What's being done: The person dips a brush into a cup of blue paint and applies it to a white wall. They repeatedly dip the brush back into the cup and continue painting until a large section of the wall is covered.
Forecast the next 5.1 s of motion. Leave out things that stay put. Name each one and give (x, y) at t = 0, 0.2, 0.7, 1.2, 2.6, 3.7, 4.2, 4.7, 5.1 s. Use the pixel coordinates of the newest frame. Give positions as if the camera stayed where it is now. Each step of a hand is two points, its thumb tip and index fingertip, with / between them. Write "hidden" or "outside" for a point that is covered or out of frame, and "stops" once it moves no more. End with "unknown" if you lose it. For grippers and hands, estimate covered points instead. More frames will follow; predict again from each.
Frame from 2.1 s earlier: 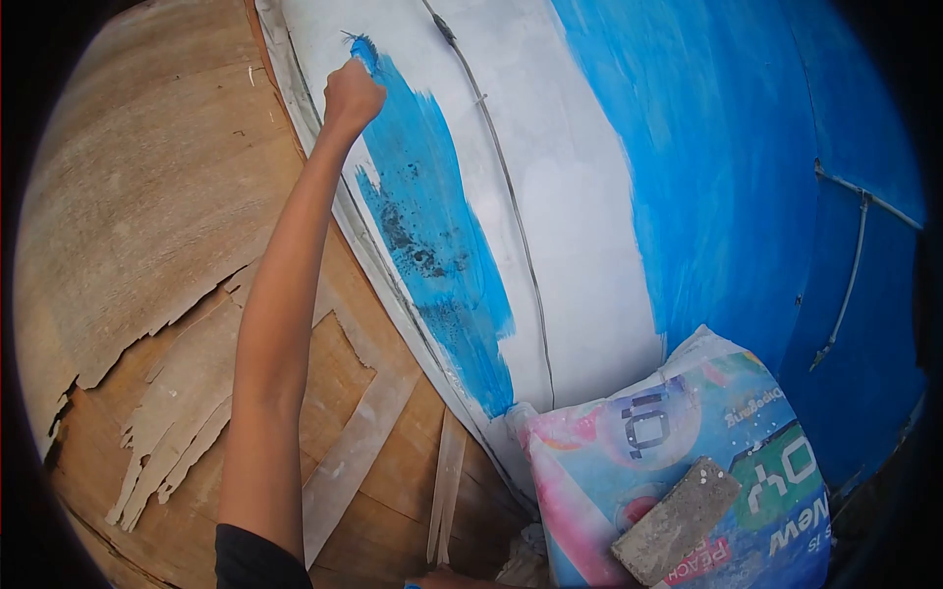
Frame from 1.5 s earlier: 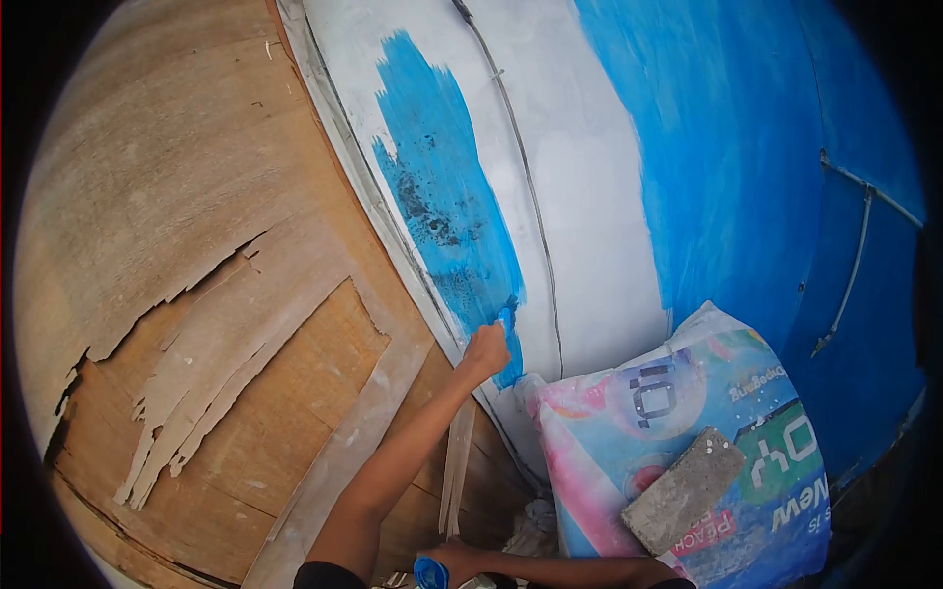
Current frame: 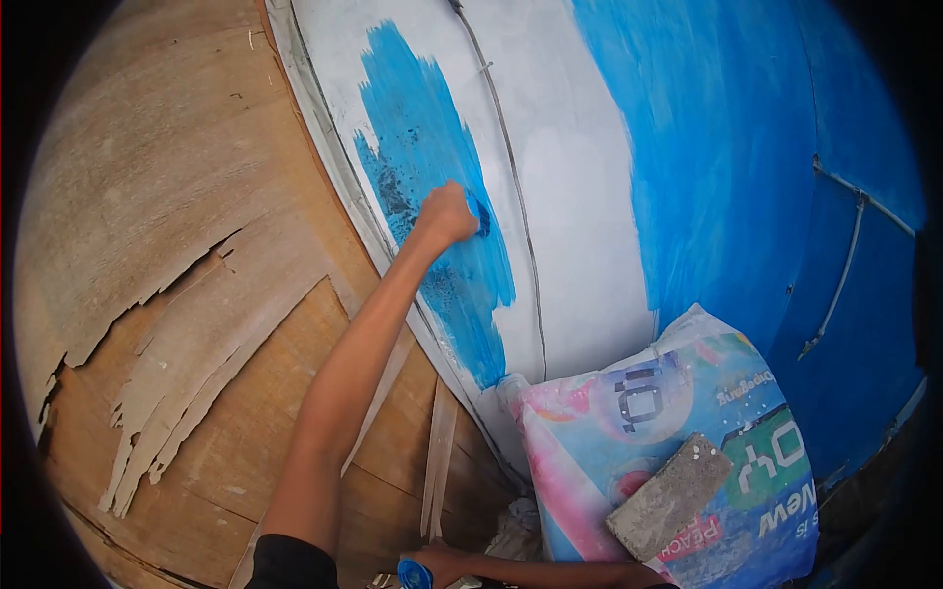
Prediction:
paintbrush with orange handle: (473, 211) (430, 83) (492, 298) (443, 244) (399, 245) (394, 263) (467, 403) (444, 357) (469, 397)
left hand: (467, 220)/(452, 198) (430, 103)/(418, 91) (484, 331)/(486, 302) (434, 255)/(425, 226) (402, 277)/(394, 244) (400, 305)/(389, 267) (469, 424)/(471, 425) (456, 397)/(438, 359) (475, 427)/(458, 392)

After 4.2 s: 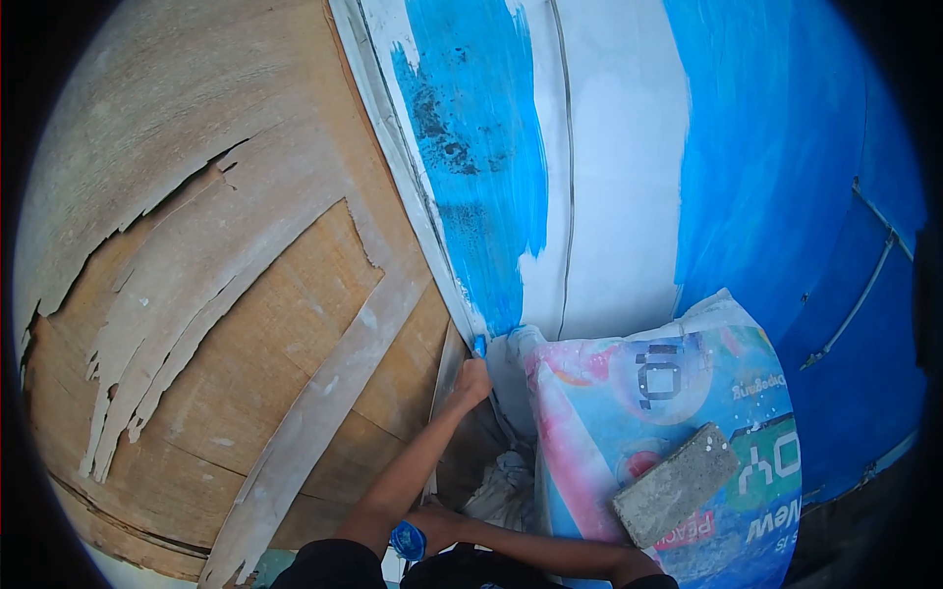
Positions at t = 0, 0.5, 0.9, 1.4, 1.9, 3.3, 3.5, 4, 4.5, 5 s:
paintbrush with orange handle: (479, 352) (462, 300) (482, 346) (477, 347) (452, 281) (474, 337) (481, 360) (448, 244) (487, 352) (487, 355)
left hand: (479, 375)/(480, 376) (470, 345)/(456, 302) (485, 379)/(471, 339) (487, 385)/(479, 365) (461, 316)/(450, 285) (483, 376)/(479, 359) (488, 383)/(484, 377) (459, 297)/(439, 251) (496, 392)/(484, 360) (500, 376)/(478, 350)

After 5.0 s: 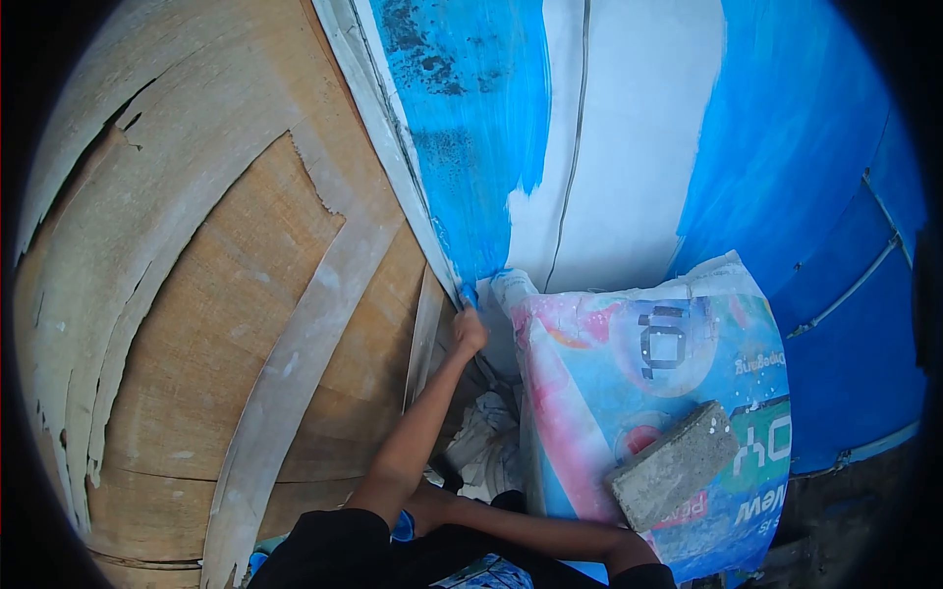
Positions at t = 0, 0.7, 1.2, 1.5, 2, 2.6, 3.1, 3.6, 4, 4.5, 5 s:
paintbrush with orange handle: (469, 302) (460, 254) (476, 339) (482, 288) (473, 70) (505, 265) (511, 134) (516, 243) (522, 64) (531, 187) (368, 463)
left hand: (484, 326)/(459, 297) (469, 303)/(451, 260) (484, 361)/(478, 345) (484, 317)/(470, 275) (474, 142)/(455, 71) (501, 296)/(492, 265) (498, 195)/(497, 130) (509, 267)/(506, 240) (501, 86)/(484, 31) (511, 233)/(521, 192) (342, 504)/(336, 466)

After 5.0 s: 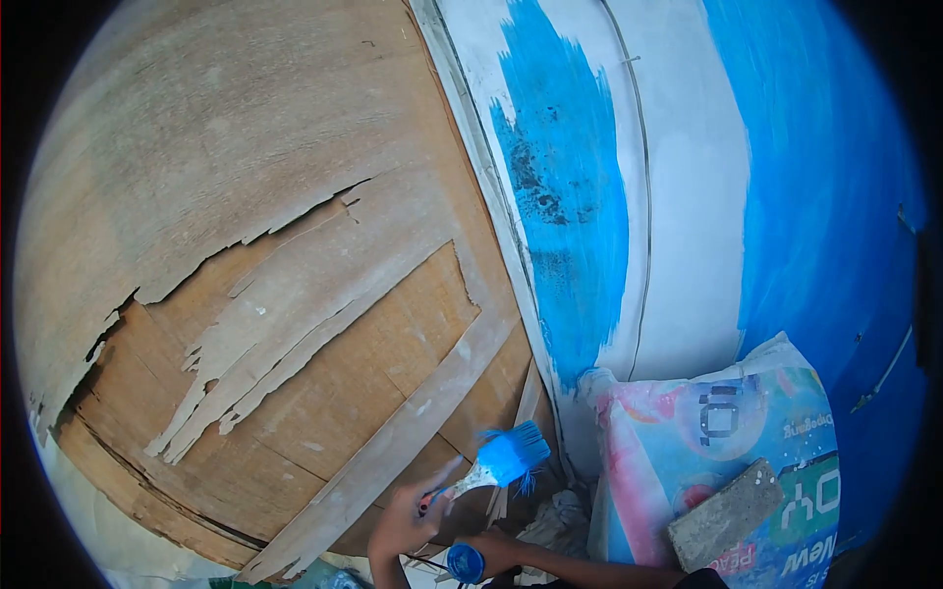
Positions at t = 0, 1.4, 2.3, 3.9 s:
paintbrush with orange handle: (480, 474) (481, 525) (489, 527) (481, 515)
small blue paint cup: (466, 562) (527, 506) (521, 514) (530, 503)
left hand: (450, 503)/(452, 476) (461, 539)/(456, 529) (483, 540)/(460, 525) (462, 522)/(450, 516)
right hand: (470, 577)/(458, 551) (519, 515)/(530, 483) (505, 530)/(524, 491) (512, 519)/(532, 485)

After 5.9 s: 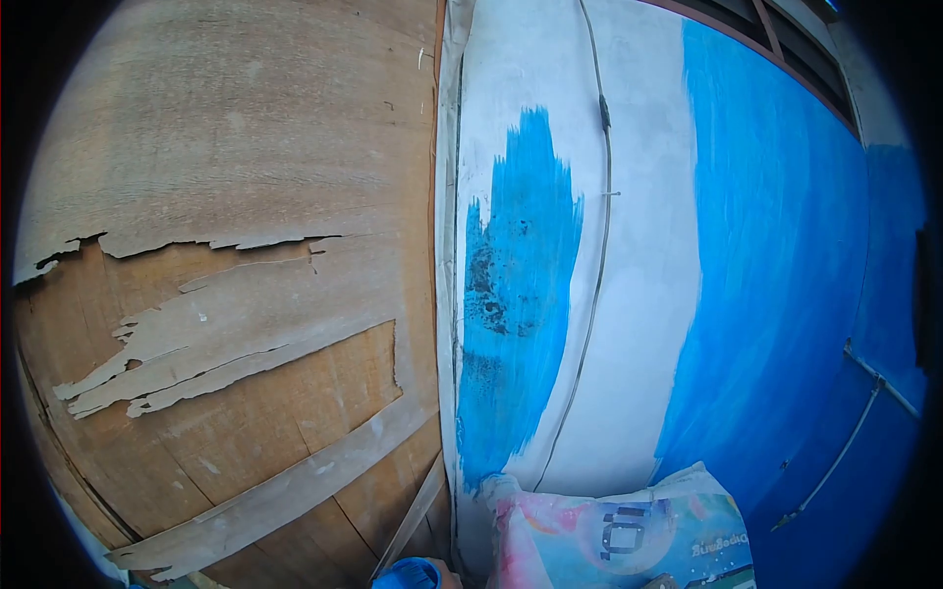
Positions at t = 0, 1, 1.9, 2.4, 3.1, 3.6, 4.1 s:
paintbrush with orange handle: hidden outside (496, 87) (492, 165) (470, 334) (540, 64) (518, 223)

